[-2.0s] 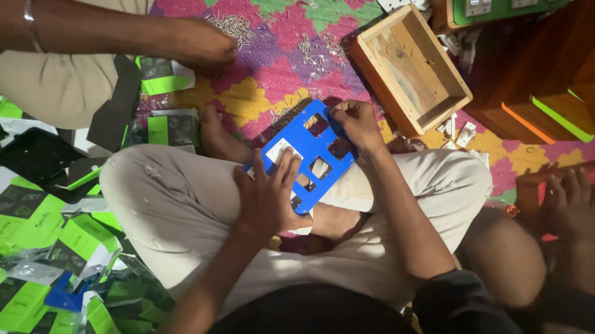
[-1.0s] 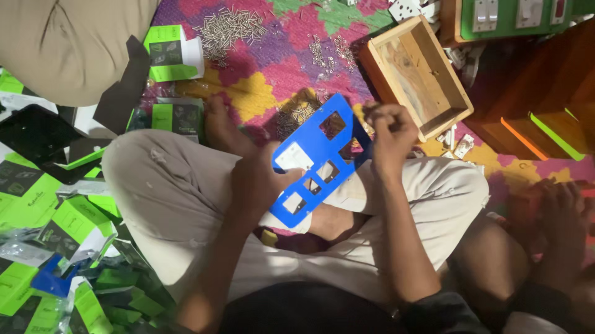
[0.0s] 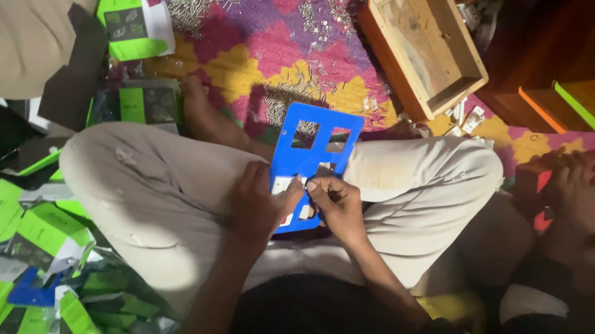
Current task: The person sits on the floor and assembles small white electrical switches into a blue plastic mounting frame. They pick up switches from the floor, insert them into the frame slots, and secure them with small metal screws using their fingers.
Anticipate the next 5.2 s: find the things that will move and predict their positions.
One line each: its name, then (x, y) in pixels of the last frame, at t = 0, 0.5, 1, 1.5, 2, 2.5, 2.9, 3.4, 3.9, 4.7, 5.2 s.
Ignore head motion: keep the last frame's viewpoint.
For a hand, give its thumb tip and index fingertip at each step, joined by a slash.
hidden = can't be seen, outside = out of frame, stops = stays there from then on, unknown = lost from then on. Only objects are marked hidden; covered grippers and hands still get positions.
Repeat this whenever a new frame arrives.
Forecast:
blue plastic mounting frame: (311, 167) (308, 170) (306, 169) (307, 172) (307, 171) (309, 170) (309, 169) (300, 181) (292, 170) (274, 150) (278, 151)
left hand: (297, 181)/(278, 173) (293, 188)/(293, 170) (295, 184)/(293, 163) (297, 192)/(293, 167) (294, 194)/(292, 171) (298, 193)/(294, 172) (300, 192)/(282, 172) (303, 223)/(304, 169) (301, 234)/(276, 173) (233, 195)/(255, 160) (241, 196)/(266, 157)
right hand: (312, 187)/(308, 193) (309, 189)/(308, 195) (306, 190)/(303, 198) (309, 188)/(308, 196) (308, 188)/(307, 199) (309, 190)/(307, 195) (309, 189)/(310, 195) (388, 153)/(382, 142) (381, 148)/(371, 157) (294, 157)/(295, 152) (292, 162)/(292, 153)

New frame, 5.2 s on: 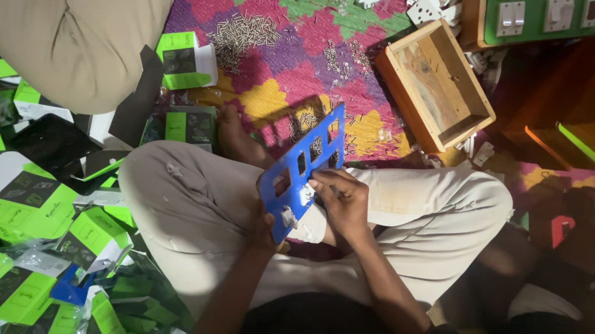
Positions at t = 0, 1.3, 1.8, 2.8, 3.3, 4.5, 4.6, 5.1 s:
blue plastic mounting frame: (302, 173) (313, 177) (319, 177) (323, 175) stops
left hand: (268, 211)/(290, 178) (283, 223)/(306, 182) (288, 226)/(311, 181) (297, 238)/(295, 181) (299, 235)/(304, 179) (300, 236)/(304, 179) (298, 237)/(295, 177) (300, 239)/(295, 179)
right hand: (314, 183)/(314, 175) (322, 186)/(321, 180) (328, 187)/(327, 189) (325, 187)/(327, 185) (328, 189)/(330, 186) (330, 188)/(334, 187) (328, 187)/(332, 186) (328, 188)/(331, 183)

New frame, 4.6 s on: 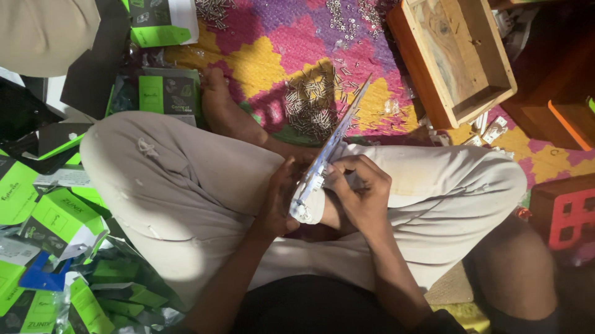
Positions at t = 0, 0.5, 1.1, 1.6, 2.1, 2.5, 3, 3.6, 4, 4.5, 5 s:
right hand: (330, 169)/(335, 167) (329, 170)/(333, 164) (329, 168)/(330, 165) (331, 173)/(334, 164) (343, 172)/(341, 166) (351, 167)/(355, 173) (336, 171)/(338, 161) (327, 166)/(330, 158) (328, 167)/(329, 162) (332, 161)/(329, 167) (330, 169)/(331, 163)

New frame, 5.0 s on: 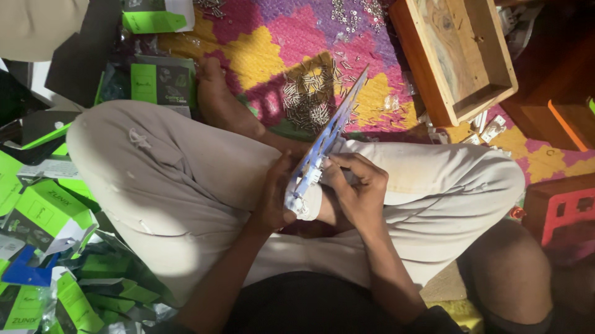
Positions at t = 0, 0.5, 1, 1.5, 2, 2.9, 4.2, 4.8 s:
left hand: (294, 214)/(292, 153) (294, 219)/(290, 153) (296, 222)/(293, 152) (298, 223)/(291, 154) (301, 222)/(293, 156) (303, 223)/(294, 154) (300, 212)/(293, 149) (285, 200)/(297, 150)
right hand: (329, 165)/(329, 159) (327, 164)/(329, 158) (332, 161)/(330, 162) (329, 161)/(331, 159) (339, 155)/(334, 160) (339, 159)/(335, 160) (335, 173)/(332, 164) (359, 41)/(361, 30)

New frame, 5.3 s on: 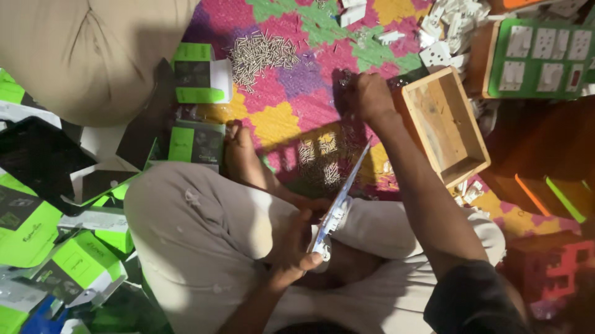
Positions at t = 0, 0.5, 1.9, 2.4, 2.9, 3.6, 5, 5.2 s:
blue plastic mounting frame: (337, 206) (333, 200) (339, 204) (340, 203) (345, 206) (348, 209) stops
left hand: (318, 258)/(316, 213) (312, 251)/(302, 208) (318, 260)/(321, 211) (319, 257)/(315, 207) (325, 265)/(324, 206) (331, 266)/(334, 206) (336, 273)/(335, 209) (336, 272)/(331, 206)
right hand: (346, 91)/(350, 91) (373, 102)/(374, 106) (346, 215)/(345, 216) (352, 215)/(349, 213) (347, 220)/(349, 218) (352, 216)/(350, 217) (355, 214)/(354, 210) (353, 215)/(354, 208)

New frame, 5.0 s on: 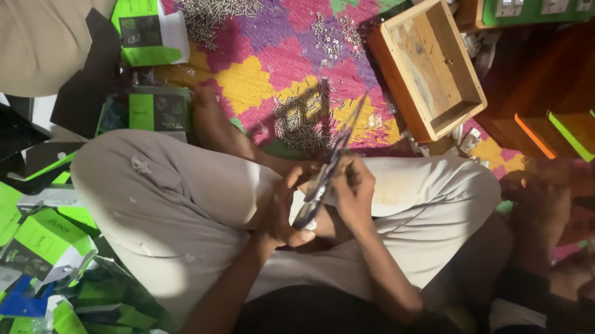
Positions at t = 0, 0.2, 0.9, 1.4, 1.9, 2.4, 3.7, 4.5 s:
blue plastic mounting frame: (327, 169) (325, 167) (326, 169) (328, 169) (331, 216) (304, 201) hidden hidden
left hand: (310, 232)/(311, 167) (312, 231)/(306, 164) (312, 233)/(312, 166) (315, 233)/(309, 175) (307, 264)/(323, 251) (254, 228)/(274, 180) (381, 2)/(377, 4) outside
right hand: (335, 171)/(332, 166) (332, 172)/(332, 165) (336, 168)/(336, 162) (356, 156)/(341, 154) (420, 175)/(433, 157) (357, 199)/(372, 157) outside outside

